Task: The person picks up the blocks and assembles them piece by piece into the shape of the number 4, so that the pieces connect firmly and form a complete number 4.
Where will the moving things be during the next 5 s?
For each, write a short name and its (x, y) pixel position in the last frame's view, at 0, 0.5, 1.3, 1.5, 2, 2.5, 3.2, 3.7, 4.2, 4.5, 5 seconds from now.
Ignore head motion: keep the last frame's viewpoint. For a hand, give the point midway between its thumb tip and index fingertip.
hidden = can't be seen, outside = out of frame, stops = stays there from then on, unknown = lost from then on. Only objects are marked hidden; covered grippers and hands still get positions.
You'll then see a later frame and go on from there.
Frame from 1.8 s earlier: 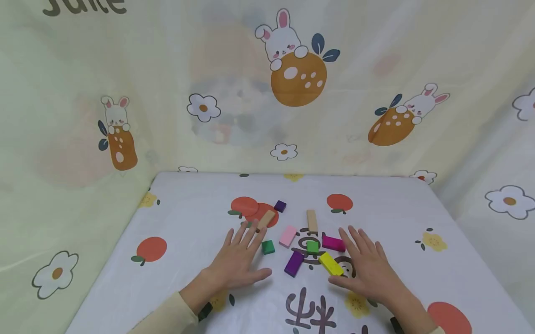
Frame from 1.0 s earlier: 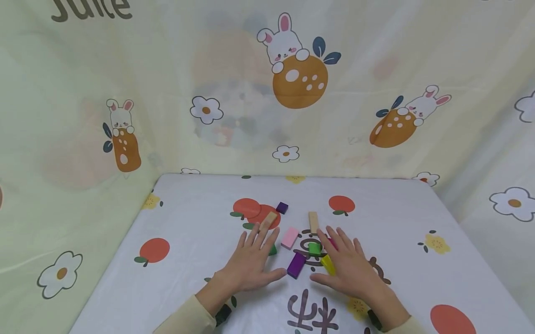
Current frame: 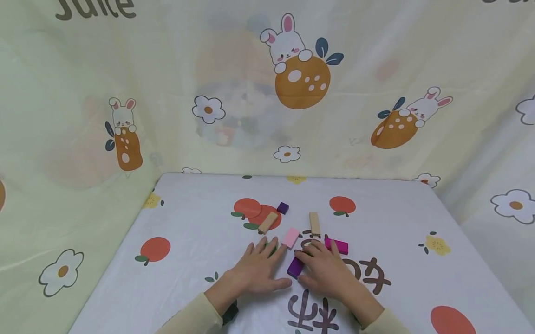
long purple block: (296, 266) (294, 267) (298, 276) stops
yellow block: hidden hidden hidden hidden hidden hidden (332, 271) (327, 262) (302, 252) stops
right hand: (304, 262) (299, 263) (302, 273) (303, 276) (303, 277) (320, 268) (336, 265) (328, 260) (305, 249) (303, 252) (303, 254)

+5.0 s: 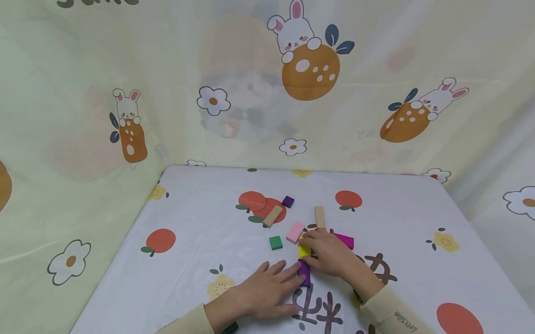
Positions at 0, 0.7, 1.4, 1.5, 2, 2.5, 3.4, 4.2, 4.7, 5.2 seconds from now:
light green square block: (321, 243) (321, 243) (321, 243) (320, 245) (320, 244) (316, 240) (305, 232) stops
right hand: (308, 249) (311, 247) (318, 242) (320, 242) (322, 241) (321, 237) (312, 229) (309, 233) stops

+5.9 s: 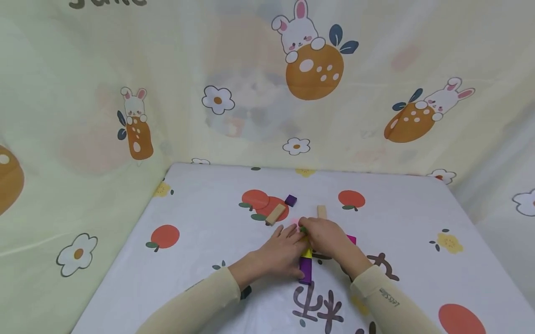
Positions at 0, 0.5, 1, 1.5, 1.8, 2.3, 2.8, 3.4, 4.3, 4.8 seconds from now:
magenta block: (352, 239) (352, 239) (352, 239) (352, 239) (338, 239) (335, 238) (320, 233) stops
right hand: (310, 231) (309, 230) (310, 226) (333, 232) (343, 238) (340, 236) (326, 232) (324, 232) (324, 232) (319, 246)

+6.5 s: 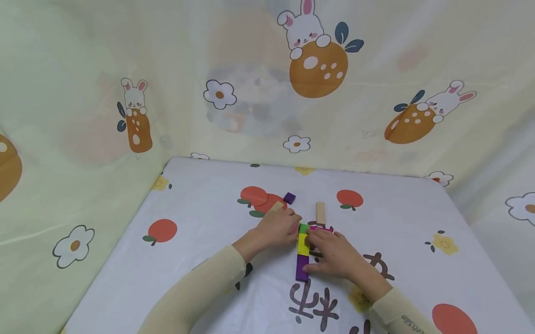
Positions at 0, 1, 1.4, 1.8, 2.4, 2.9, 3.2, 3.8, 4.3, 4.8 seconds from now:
left hand: (307, 225) (307, 225) (303, 224) (301, 224) (302, 227) (302, 228) (302, 229) (307, 230) (312, 245) (314, 246)

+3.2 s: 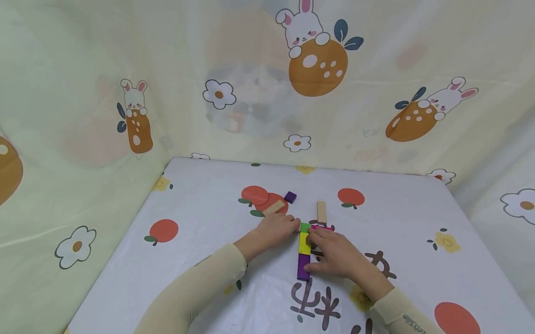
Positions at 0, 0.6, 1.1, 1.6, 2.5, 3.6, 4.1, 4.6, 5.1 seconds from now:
natural wood block: (321, 212) (321, 212) (321, 212) (321, 212) (321, 212) (321, 212) (320, 211) (309, 211) (306, 211)
left hand: (303, 228) (307, 229) (313, 244) stops
right hand: (312, 252) (312, 252) (312, 250) (311, 248) (320, 222) (323, 209) (323, 210) (312, 207) (308, 210)

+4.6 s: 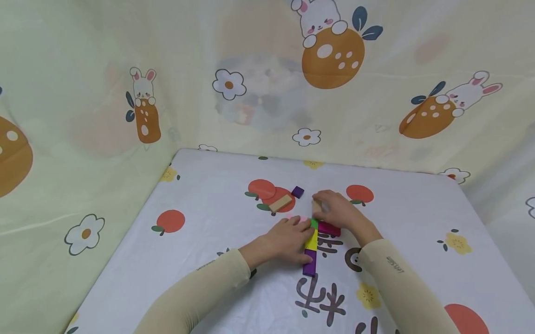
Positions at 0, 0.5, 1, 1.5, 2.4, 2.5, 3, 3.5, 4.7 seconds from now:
left hand: (320, 242) (320, 241) (320, 242) (321, 242) (320, 239) (321, 239) (304, 228) (294, 229) (290, 226)
right hand: (320, 204) (316, 206) (316, 208) (315, 211) (315, 213) (317, 214) (313, 227) (312, 237) (311, 236)

